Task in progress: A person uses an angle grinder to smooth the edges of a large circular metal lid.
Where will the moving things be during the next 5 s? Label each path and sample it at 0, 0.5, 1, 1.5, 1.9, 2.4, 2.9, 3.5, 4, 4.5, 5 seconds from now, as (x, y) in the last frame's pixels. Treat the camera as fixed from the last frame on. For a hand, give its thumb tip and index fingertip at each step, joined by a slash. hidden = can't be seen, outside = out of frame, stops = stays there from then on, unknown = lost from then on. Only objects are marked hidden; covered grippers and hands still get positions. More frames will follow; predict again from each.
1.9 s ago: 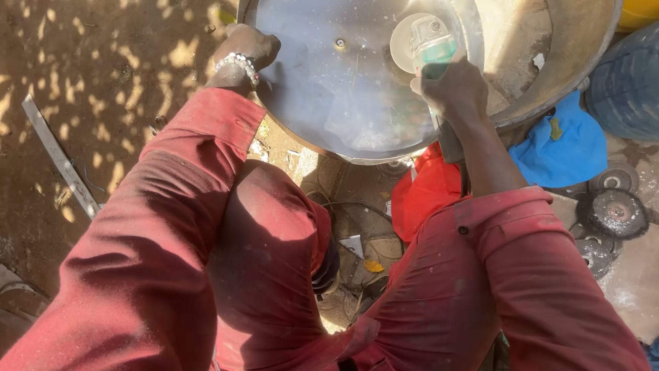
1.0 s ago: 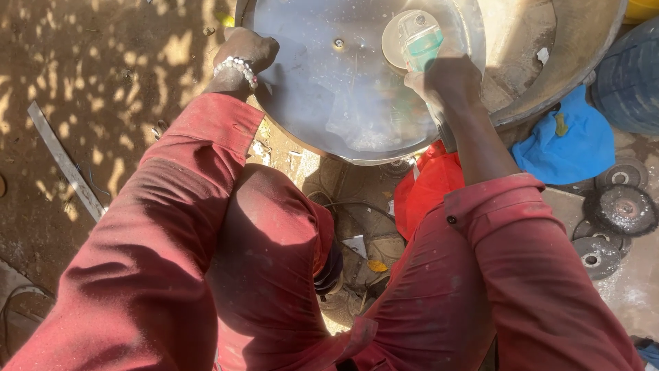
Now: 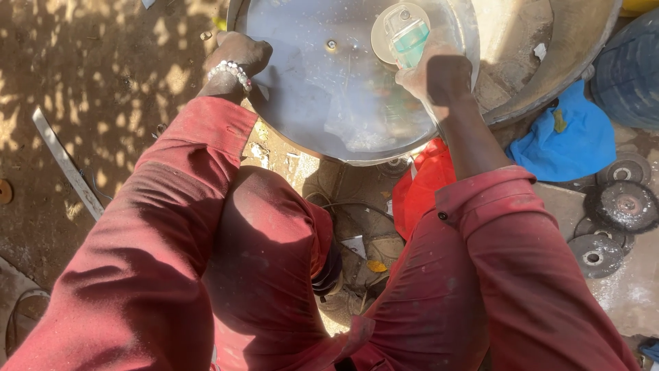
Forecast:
green angle grinder: (417, 58) (419, 59) (417, 58) (412, 56) (419, 54) (441, 71) (425, 74) (427, 78) (448, 82) (535, 54) (478, 58)
large round metal lid: (351, 47) (349, 46) (349, 45) (350, 45) (349, 46) (352, 48) (354, 47) (356, 50) (355, 48) (385, 51) (391, 44)
left hand: (254, 45)/(223, 47) (254, 45)/(223, 48) (253, 46)/(222, 45) (255, 44)/(226, 46) (254, 46)/(225, 47) (257, 50)/(230, 50) (260, 55)/(231, 50) (262, 50)/(237, 54) (265, 50)/(258, 72) (312, 108)/(302, 114) (276, 53)/(294, 79)
right hand: (393, 70)/(431, 84) (440, 82)/(444, 83) (397, 68)/(431, 70) (394, 71)/(426, 48) (398, 68)/(437, 35) (411, 82)/(434, 69) (389, 90)/(436, 75) (401, 93)/(408, 74) (420, 91)/(432, 76) (539, 8)/(533, 17) (435, 64)/(481, 86)

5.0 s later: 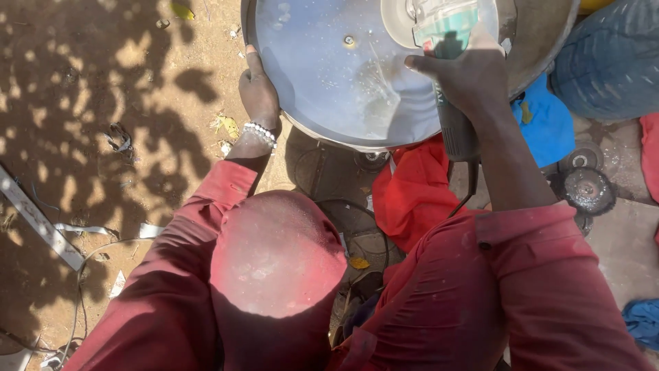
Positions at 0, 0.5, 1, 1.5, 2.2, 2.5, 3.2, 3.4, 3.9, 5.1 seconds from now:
green angle grinder: (451, 57) (397, 48) (390, 49) (389, 50) (387, 49) (385, 51) (392, 49) (393, 51) (399, 48) (387, 50)
right hand: (411, 61)/(454, 83) (405, 53)/(409, 76) (375, 66)/(387, 72) (392, 65)/(391, 66) (408, 68)/(404, 73) (405, 69)/(403, 71) (412, 67)/(401, 73) (410, 63)/(401, 76) (390, 63)/(407, 73) (410, 67)/(408, 74)

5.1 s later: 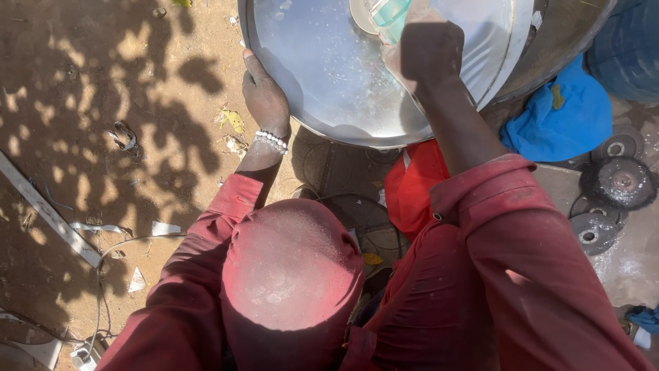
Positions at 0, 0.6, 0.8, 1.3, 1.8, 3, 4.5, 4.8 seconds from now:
green angle grinder: (399, 31) (394, 33) (396, 32) (397, 34) (401, 34) (399, 32) (416, 53) (420, 55)
left hand: (244, 53)/(264, 57) (243, 52)/(260, 57) (243, 53)/(259, 56) (244, 54)/(261, 59) (244, 53)/(265, 58) (248, 54)/(271, 60) (246, 55)/(277, 65) (248, 55)/(280, 69)
right hand: (425, 49)/(422, 57) (424, 56)/(420, 55) (425, 46)/(423, 54) (427, 52)/(423, 55) (426, 58)/(418, 60) (424, 51)/(420, 55) (395, 78)/(430, 38) (408, 79)/(436, 44)

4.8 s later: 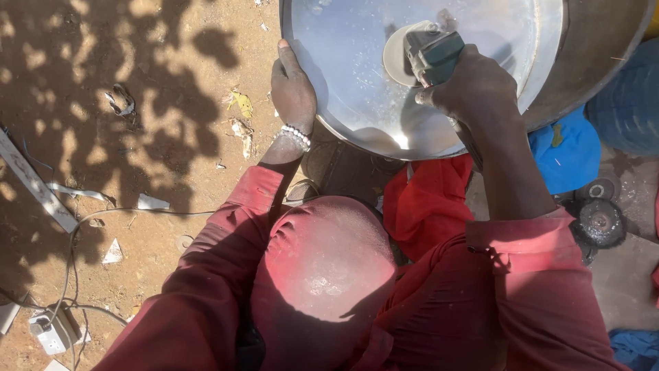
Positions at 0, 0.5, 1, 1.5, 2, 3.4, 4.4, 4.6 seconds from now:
green angle grinder: (444, 74) (440, 70) (433, 64) (474, 45) (453, 45) (572, 66) (595, 145) (570, 201)
left hand: (280, 44)/(305, 63) (282, 46)/(301, 55) (283, 45)/(302, 56) (283, 44)/(304, 57) (282, 45)/(304, 58) (273, 39)/(292, 40) (284, 12)/(280, 52) (287, 39)/(298, 71)
right hand: (429, 96)/(460, 67) (426, 97)/(456, 64) (408, 86)/(447, 57) (439, 69)/(469, 55) (424, 65)/(466, 41) (526, 39)/(565, 1) (539, 142)/(597, 110) (526, 188)/(574, 178)

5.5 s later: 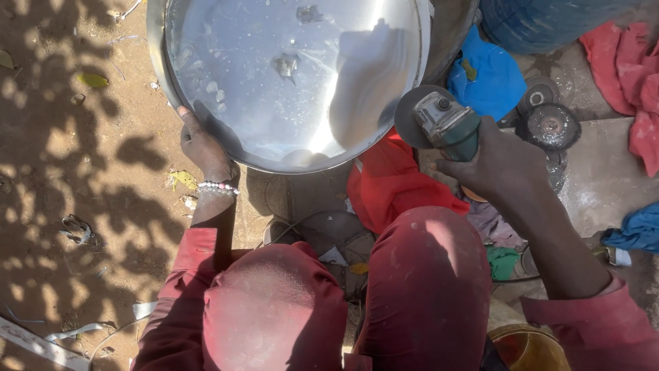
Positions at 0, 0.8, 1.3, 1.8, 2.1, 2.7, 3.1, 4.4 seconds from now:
green angle grinder: (461, 146) (464, 147) (484, 81) (465, 161) (463, 163) (454, 161) (449, 166) (476, 110)
large round metal lid: (295, 62) (297, 60) (296, 58) (295, 61) (296, 62) (295, 62) (295, 62) (308, 59)
left hand: (181, 108)/(206, 112) (180, 106)/(207, 110) (180, 104)/(207, 109) (179, 106)/(198, 103) (180, 107)/(201, 107) (181, 105)/(199, 103) (175, 107)/(196, 114) (169, 88)/(200, 95)
right hand: (434, 160)/(476, 125) (436, 162)/(461, 123) (447, 96)/(483, 73) (433, 177)/(463, 138) (430, 174)/(468, 141) (426, 175)/(452, 135) (414, 182)/(450, 156) (440, 132)/(458, 84)

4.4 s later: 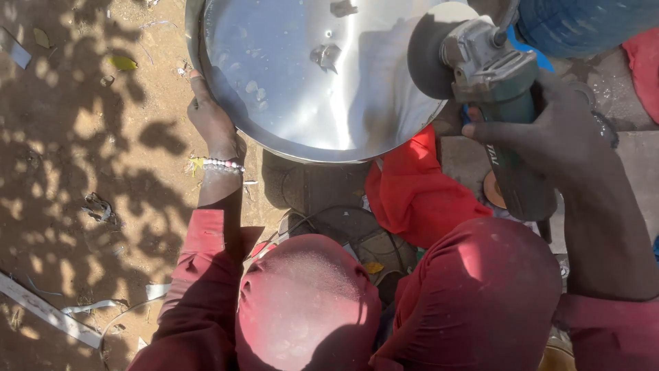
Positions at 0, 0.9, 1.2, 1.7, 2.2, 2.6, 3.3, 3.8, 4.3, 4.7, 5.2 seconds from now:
green angle grinder: (505, 111) (389, 71) (386, 71) (377, 73) (377, 76) (375, 75) (485, 62) (525, 167) (533, 113) (530, 105) (506, 185)
large round metal lid: (333, 52) (347, 58) (345, 61) (346, 61) (345, 61) (346, 60) (342, 59) stops
left hand: (193, 73)/(223, 82) (237, 123)/(244, 117) (236, 123)/(252, 118) (236, 124)/(247, 119) (234, 123)/(243, 120) (234, 122)/(237, 120) (230, 118)/(234, 112) (223, 115)/(218, 105) stops
right hand: (465, 132)/(487, 84) (373, 88)/(408, 48) (370, 88)/(403, 52) (366, 91)/(393, 52) (368, 99)/(394, 57) (364, 96)/(394, 57) (449, 70)/(481, 37) (492, 168)/(506, 148) (498, 115)/(527, 98) (499, 99)/(510, 97) (476, 190)/(493, 161)

